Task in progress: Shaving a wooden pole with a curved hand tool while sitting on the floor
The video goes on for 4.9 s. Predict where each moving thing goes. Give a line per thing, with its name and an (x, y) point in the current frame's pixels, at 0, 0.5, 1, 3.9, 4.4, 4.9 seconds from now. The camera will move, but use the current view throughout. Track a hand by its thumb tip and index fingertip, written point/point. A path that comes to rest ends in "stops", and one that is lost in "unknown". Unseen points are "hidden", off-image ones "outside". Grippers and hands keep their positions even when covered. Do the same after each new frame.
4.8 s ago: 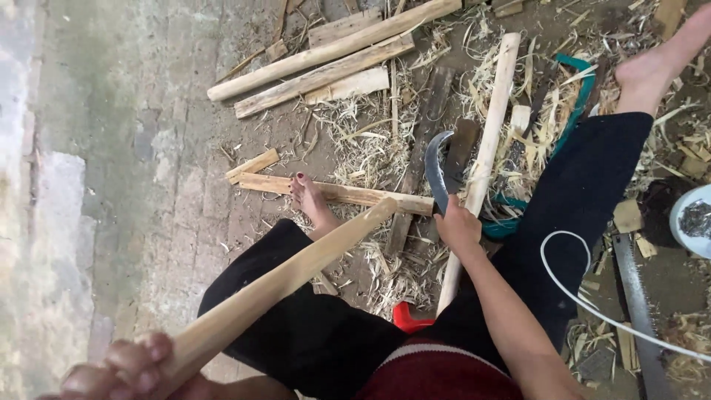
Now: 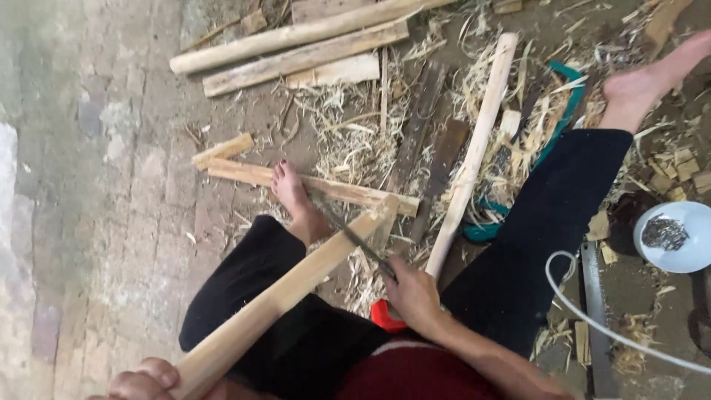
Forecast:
long curved peeled wooden pole: hidden hidden (263, 298) hidden hidden (247, 283)
curved billhook knife: (375, 259) (392, 244) (380, 249) (391, 229) (388, 231) (383, 231)
right hand: (384, 279)/(387, 265) (392, 254)/(395, 250) (391, 260)/(392, 257) (392, 241)/(391, 255) (390, 245)/(389, 251) (393, 238)/(384, 244)

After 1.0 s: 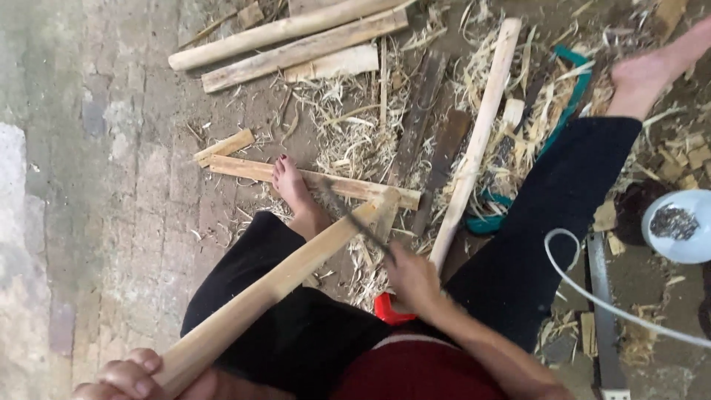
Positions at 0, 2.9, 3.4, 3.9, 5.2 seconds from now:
long curved peeled wooden pole: (264, 294) hidden hidden (248, 280) (283, 319)
curved billhook knife: (380, 246) (389, 226) (386, 227) (383, 228) (392, 245)
right hand: (391, 256)/(392, 253) (390, 236)/(391, 251) (388, 241)/(389, 247) (393, 234)/(384, 241) (395, 249)/(397, 271)

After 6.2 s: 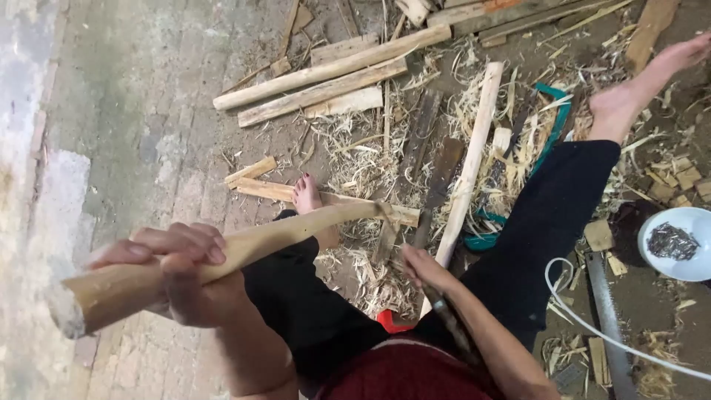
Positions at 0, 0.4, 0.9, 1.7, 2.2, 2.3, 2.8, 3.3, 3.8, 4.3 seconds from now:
long curved peeled wooden pole: (239, 251) (226, 247) (222, 253) (237, 261) (240, 261) (237, 263) (226, 259) (235, 265) (241, 266) (243, 270)
curved billhook knife: (404, 242) (339, 268) (399, 233) (362, 241) (361, 242) (378, 234) (385, 234) (395, 237) stops
left hand: (181, 246)/(136, 255) (150, 233)/(105, 254) (154, 280)/(110, 258) (190, 297)/(128, 286) (196, 290)/(134, 279) (195, 288)/(132, 278) (173, 272)/(98, 284) (189, 285)/(124, 287) (192, 280)/(142, 280) (192, 283)/(151, 286)
right hand: (405, 245)/(411, 271) (369, 291)/(372, 301) (407, 238)/(404, 263) (370, 255)/(371, 268) (369, 255)/(368, 270) (379, 242)/(378, 254) (386, 242)/(388, 253) (398, 237)/(394, 249) (396, 245)/(396, 260) (396, 246)/(397, 264)

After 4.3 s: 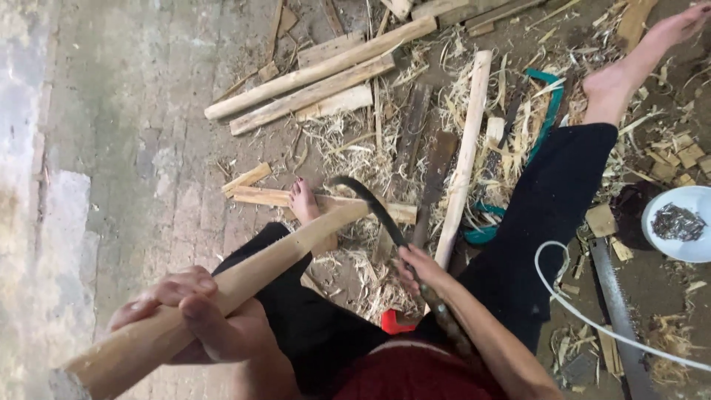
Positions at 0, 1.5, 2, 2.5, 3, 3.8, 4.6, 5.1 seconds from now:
long curved peeled wooden pole: (233, 288) (236, 289) (236, 298) (247, 305) (224, 308) (232, 301) (257, 279) (263, 277)
curved billhook knife: (399, 240) (364, 273) (414, 248) (412, 218) (374, 231) (343, 261) (352, 234) (399, 227)
left hand: (180, 306)/(136, 310) (201, 290)/(149, 307) (215, 337)/(188, 294) (195, 307)/(184, 332) (182, 340)/(163, 325) (165, 358)/(151, 334) (162, 377)/(157, 332) unknown
right hand: (399, 248)/(401, 266) (379, 294)/(366, 292) (422, 263)/(411, 272) (415, 224)/(420, 235) (376, 239)/(366, 232) (348, 278)/(333, 272) (360, 247)/(364, 256) (390, 230)/(392, 238)

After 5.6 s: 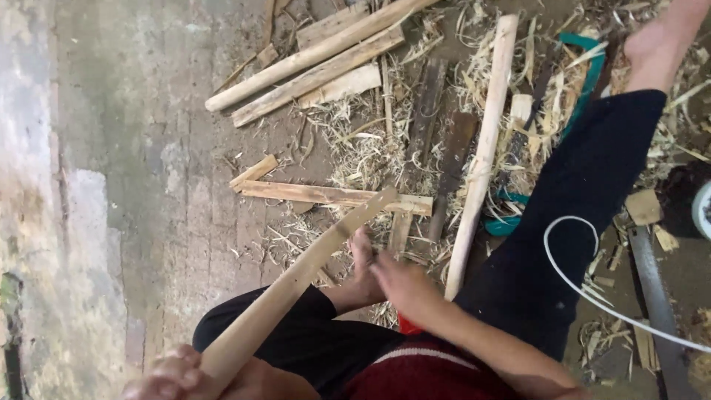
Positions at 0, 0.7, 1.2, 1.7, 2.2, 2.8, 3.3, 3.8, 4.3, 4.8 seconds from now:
long curved peeled wooden pole: (276, 303) (198, 289) (220, 299) (245, 287) (258, 285) (261, 283) (267, 283) (276, 288) (272, 298) (283, 304)
curved billhook knife: (373, 256) (392, 236) (401, 250) (408, 242) (380, 258) (408, 241) (379, 252) (377, 256) (402, 240) (396, 238)
left hand: (165, 398)/(164, 393) (115, 290)/(93, 308) (184, 312)/(194, 294) (209, 289)/(205, 283) (202, 312)/(204, 285) (195, 322)/(197, 294) (196, 342)/(202, 305) (206, 338)/(205, 314) (209, 346)/(214, 320) (230, 364)/(228, 333)
right hand: (375, 270)/(381, 266) (393, 242)/(393, 227) (409, 260)/(411, 257) (402, 259)/(403, 260) (390, 270)/(393, 268) (414, 245)/(418, 249) (390, 262)/(393, 266) (389, 269)/(393, 270) (404, 249)/(400, 225) (398, 245)/(396, 254)

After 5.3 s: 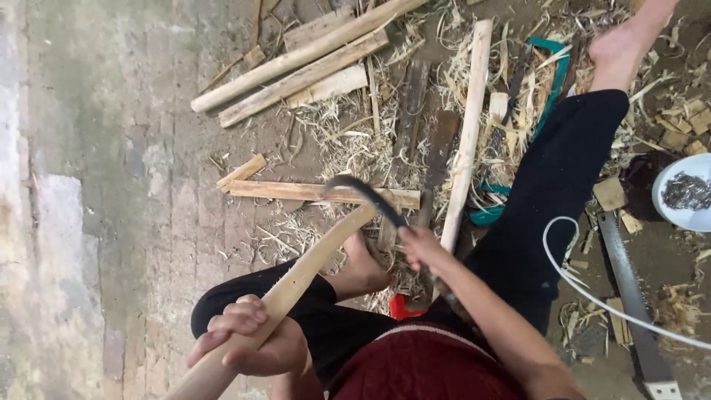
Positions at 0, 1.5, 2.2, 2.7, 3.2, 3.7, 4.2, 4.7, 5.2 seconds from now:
long curved peeled wooden pole: (273, 309) (292, 313) (298, 313) (286, 306) (279, 309) (276, 312) (275, 311) (282, 310) (277, 322)
curved billhook knife: (400, 224) (409, 225) (417, 227) (384, 249) (384, 239) (396, 232) (375, 245) (378, 247) (364, 264)
left hand: (225, 365)/(220, 334) (249, 395)/(239, 353) (254, 393)/(246, 351) (231, 380)/(221, 344) (230, 376)/(221, 337) (220, 375)/(207, 343) (220, 385)/(210, 352) (229, 360)/(221, 358) (239, 362)/(218, 356)
right hand: (399, 229)/(404, 241) (410, 232)/(413, 242) (415, 234)/(417, 242) (387, 261)/(383, 257) (387, 247)/(384, 250) (395, 240)/(395, 245) (380, 255)/(374, 237) (379, 258)/(371, 246) (366, 276)/(364, 279)

